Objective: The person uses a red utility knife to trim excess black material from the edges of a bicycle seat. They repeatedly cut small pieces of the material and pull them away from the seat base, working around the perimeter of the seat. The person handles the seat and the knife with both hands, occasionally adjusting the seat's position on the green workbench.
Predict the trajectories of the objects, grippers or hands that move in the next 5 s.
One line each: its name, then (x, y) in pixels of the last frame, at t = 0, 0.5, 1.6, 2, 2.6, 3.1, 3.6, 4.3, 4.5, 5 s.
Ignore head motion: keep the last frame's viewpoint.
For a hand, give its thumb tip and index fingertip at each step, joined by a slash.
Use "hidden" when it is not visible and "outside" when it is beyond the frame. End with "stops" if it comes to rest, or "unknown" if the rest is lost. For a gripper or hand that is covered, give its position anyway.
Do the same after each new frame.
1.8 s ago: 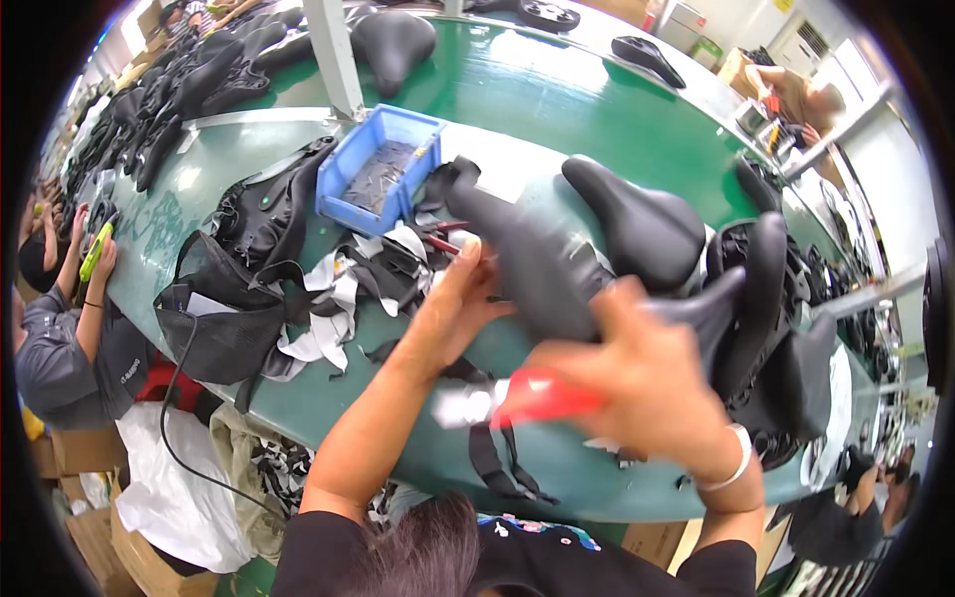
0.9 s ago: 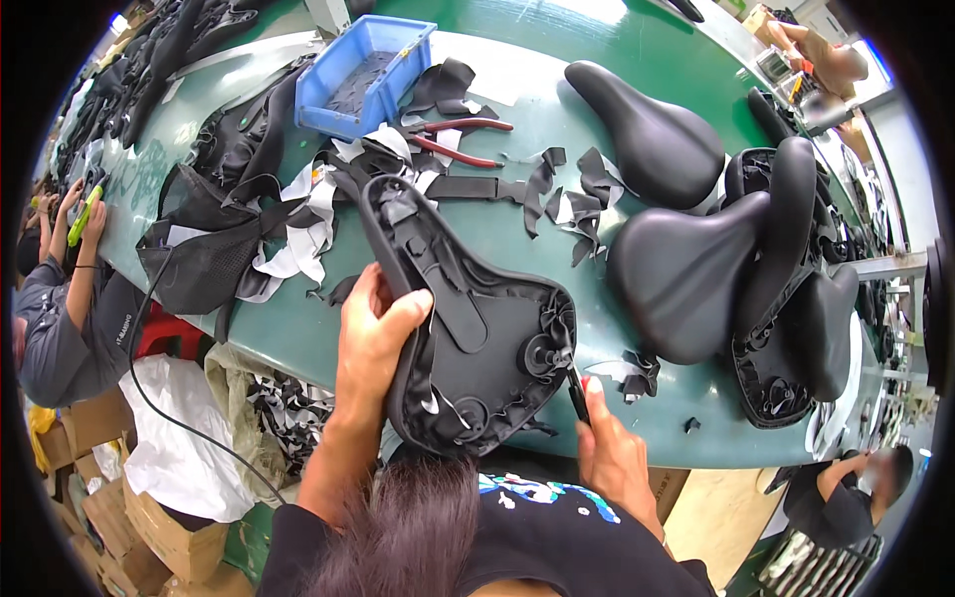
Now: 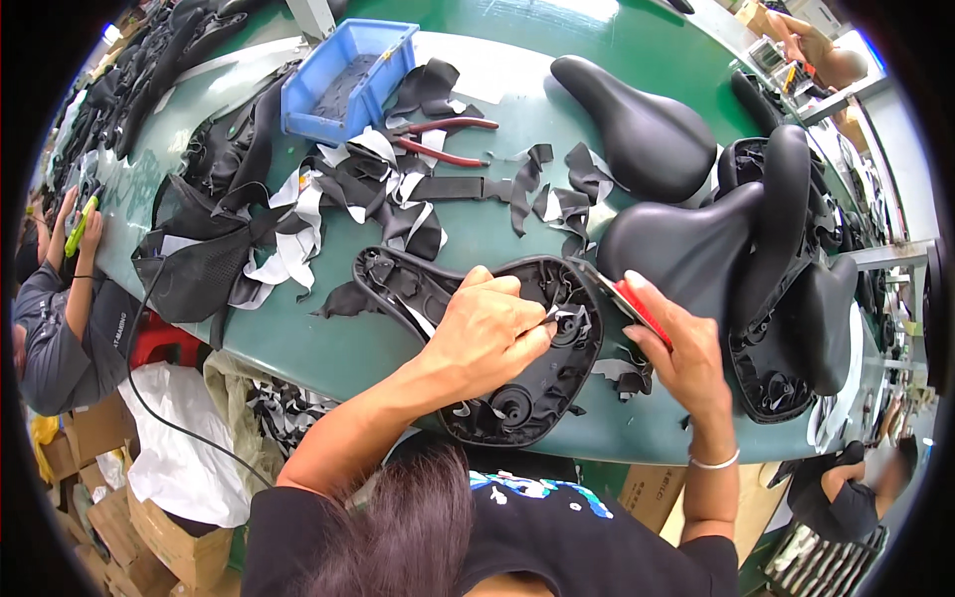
red utility knife: (630, 303) (605, 384) (625, 319) (644, 343) (595, 459) (618, 261) (621, 410) (697, 53) (693, 63) (643, 18)
black bicycle seat: (500, 358) (499, 352) (521, 367) (517, 372) (516, 369) (481, 285) (498, 305) (482, 3) outside outside
black bicycle seat: (755, 101) (755, 101) (755, 101) (755, 101) (755, 101) (755, 101) (755, 101) (755, 101) (708, 39) outside
left hand: (548, 334)/(517, 343) (373, 241)/(388, 255) (76, 249)/(94, 310) (566, 265)/(542, 244) (184, 101)/(197, 120) (531, 329)/(527, 296) (460, 288)/(462, 282) (546, 261)/(539, 261) (535, 248)/(527, 228) (520, 201)/(514, 211)
right hand: (627, 328)/(626, 274) (613, 429)/(619, 377) (657, 351)/(632, 303) (661, 372)/(645, 321) (606, 480)/(621, 429) (610, 289)/(635, 239) (620, 428)/(621, 388) (678, 36)/(686, 36) (679, 44)/(694, 53) outside/(635, 8)

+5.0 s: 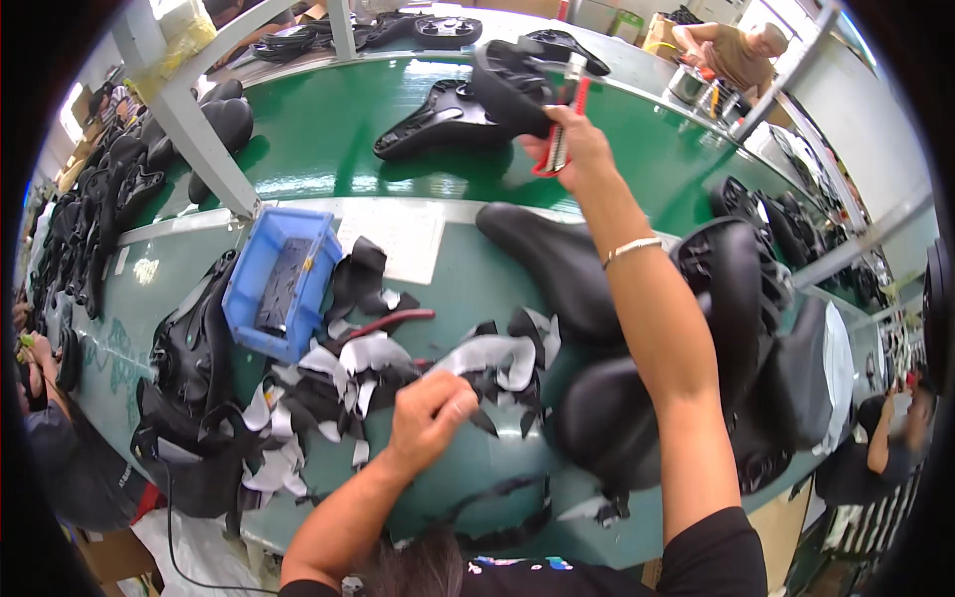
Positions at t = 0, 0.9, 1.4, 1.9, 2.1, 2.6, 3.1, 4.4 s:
red utility knife: (563, 122) (566, 476) (607, 510) (540, 490) (589, 493) (550, 506) (539, 444) (650, 524)
black bicycle seat: (515, 87) (452, 497) (445, 536) (433, 534) (454, 536) (446, 553) (461, 489) (287, 200)
left hand: (472, 401)/(469, 403) (461, 443)/(447, 416) (397, 495)/(380, 466) (505, 505)/(504, 483) (504, 506)/(499, 507) (486, 514)/(474, 509) (355, 437)/(410, 432) (438, 446)/(411, 415)
right hand: (546, 105)/(552, 111) (598, 490)/(548, 475) (567, 545)/(590, 499) (522, 522)/(526, 467) (587, 506)/(583, 473) (564, 524)/(556, 490) (575, 454)/(538, 433) (623, 542)/(637, 511)

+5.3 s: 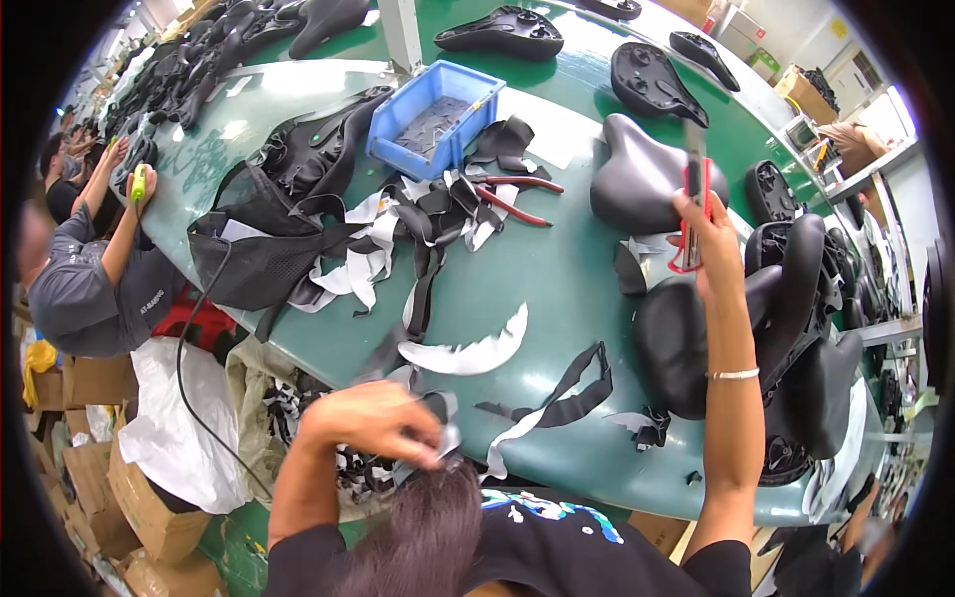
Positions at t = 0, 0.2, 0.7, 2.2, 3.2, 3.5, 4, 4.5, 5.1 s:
red utility knife: (694, 209) (550, 341) (650, 375) (611, 370) (607, 323) (627, 400) (627, 408) (730, 353) (728, 173)
black bicycle seat: (649, 182) (607, 243) (522, 335) (509, 385) (537, 389) (524, 394) (536, 411) (528, 348) (468, 3)
left hand: (430, 464)/(422, 447) (391, 350)/(410, 350) (548, 270)/(537, 264) (583, 340)/(566, 339) (479, 280)/(525, 313) (381, 257)/(416, 292) (588, 200)/(584, 229) (499, 257)/(499, 264) (567, 244)/(579, 269)
right hand: (682, 196)/(679, 190) (575, 355)/(579, 324) (647, 394)/(657, 354) (626, 401)/(622, 356) (642, 340)/(614, 313) (649, 428)/(634, 383) (639, 446)/(643, 398) (710, 361)/(727, 345) (708, 173)/(716, 176)

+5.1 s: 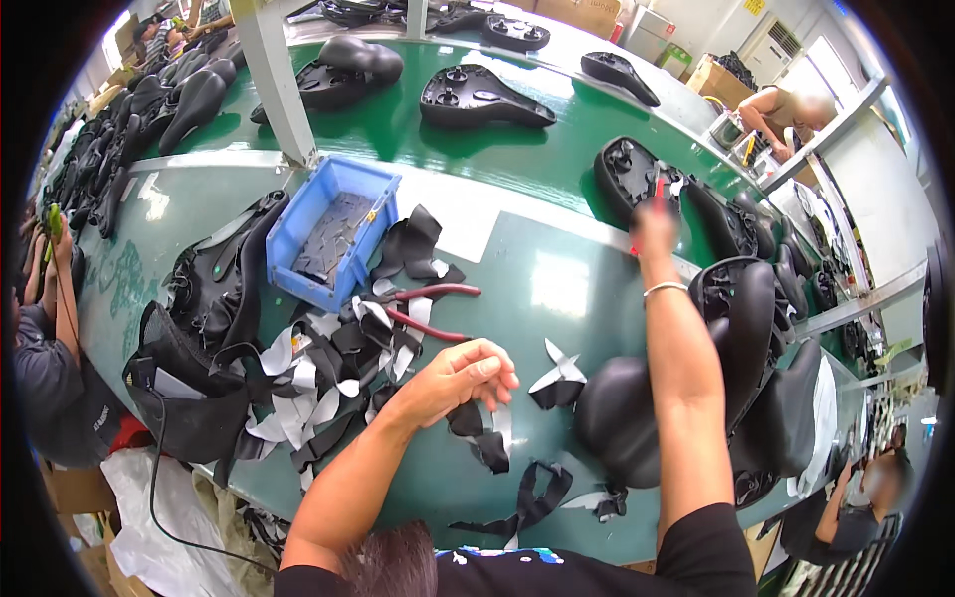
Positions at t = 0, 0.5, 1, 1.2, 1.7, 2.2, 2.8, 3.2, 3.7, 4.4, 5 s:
red utility knife: (657, 201) (578, 470) (574, 463) (557, 504) (638, 402) (561, 466) (560, 463) (578, 424) (580, 455) (586, 474) (579, 471)
black bicycle seat: (631, 179) (471, 417) (466, 432) (462, 460) (450, 497) (462, 505) (467, 474) (497, 524) (494, 500) (487, 528) (497, 479)
left hand: (489, 356)/(507, 373) (457, 369)/(462, 341) (473, 404)/(469, 370) (443, 426)/(437, 392) (389, 466)/(342, 436) (527, 452)/(501, 463) (446, 350)/(432, 377) (342, 496)/(388, 551) (464, 428)/(450, 419) (420, 446)/(382, 422) (475, 490)/(423, 422)
right hand: (635, 206)/(643, 206) (558, 486)/(569, 452) (603, 495)/(577, 470) (565, 533)/(566, 499) (597, 429)/(619, 394) (578, 485)/(571, 450) (573, 489)/(567, 451) (609, 431)/(569, 422) (615, 485)/(588, 448) (612, 500)/(595, 461) (574, 495)/(591, 451)

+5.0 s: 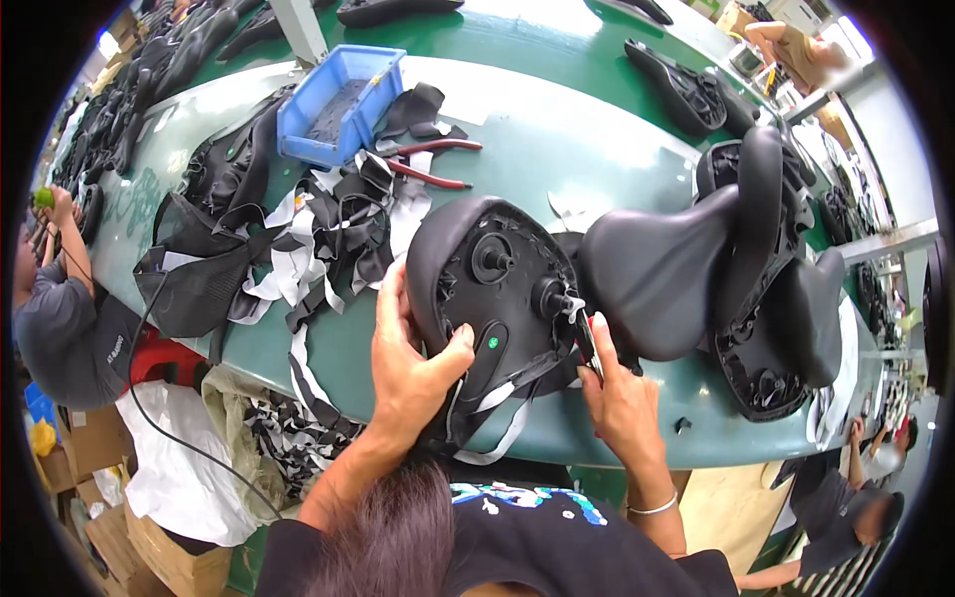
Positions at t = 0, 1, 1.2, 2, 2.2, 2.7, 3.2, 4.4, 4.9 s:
red utility knife: (589, 343) (721, 223) (661, 62) (561, 296) (606, 310) (562, 351) (544, 280) (539, 366) (555, 314)
black bicycle seat: (489, 310) (459, 175) (460, 16) stops
black bicycle seat: (682, 90) (682, 90) (682, 90) (482, 166) (438, 282) (451, 315) (442, 354) (463, 336) (467, 294)
left hand: (467, 333)/(417, 257) (400, 157)/(429, 141) (526, 168)/(518, 146) (457, 139)/(449, 132) (418, 209)/(426, 204) (437, 242)/(431, 239) (384, 308)/(356, 278) (338, 198)/(367, 222) (386, 186)/(415, 205)
right hand: (584, 375)/(602, 317) (672, 231)/(685, 215) (647, 65)/(649, 63) (547, 303)/(545, 273) (593, 345)/(601, 286) (575, 387)/(565, 334) (558, 309)/(570, 249) (558, 395)/(558, 339) (590, 347)/(567, 299)

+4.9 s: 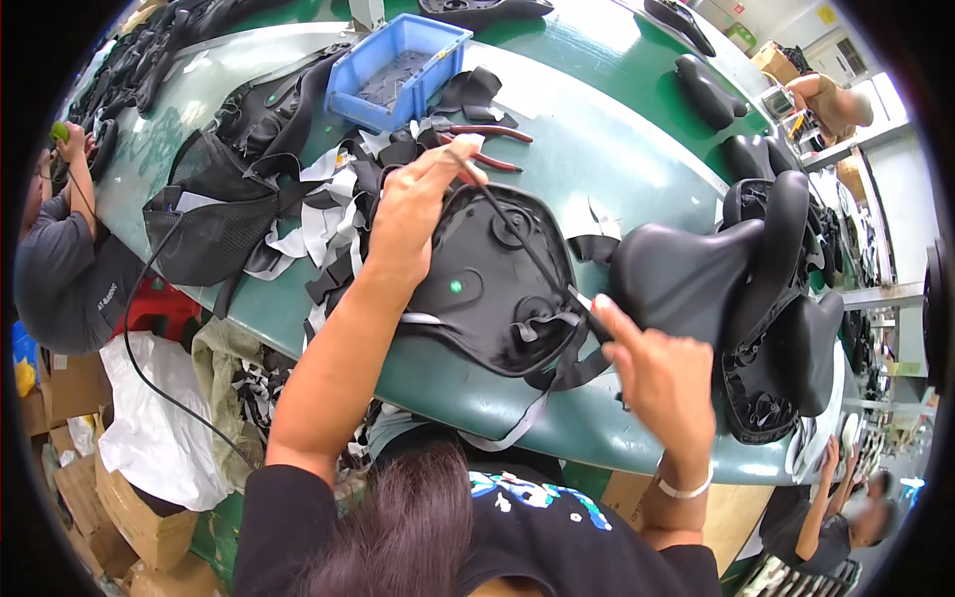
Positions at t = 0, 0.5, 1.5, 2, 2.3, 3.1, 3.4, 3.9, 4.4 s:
red utility knife: (589, 313) (607, 356) (742, 301) (685, 96) (712, 91) (629, 315) (600, 312) (621, 323) (608, 314)
black bicycle seat: (485, 284) (503, 370) (535, 104) outside outside outside hidden hidden hidden
black bicycle seat: (710, 90) (710, 90) (710, 90) (710, 90) outside (489, 290) (490, 284) (465, 327) (469, 357)
left hand: (451, 159)/(473, 184) (367, 210)/(366, 246) (494, 143)/(490, 166) (582, 253)/(565, 248) (587, 251)/(570, 240) (503, 212)/(489, 185) (514, 208)/(504, 186) (450, 291)/(411, 244) (565, 340)/(579, 302)
right hand: (617, 350)/(604, 301) (634, 389)/(617, 337) (732, 303)/(746, 274) (678, 79)/(686, 84) (708, 73)/(716, 79) (634, 348)/(639, 300) (625, 364)/(610, 313) (580, 344)/(625, 284) (585, 343)/(614, 275)

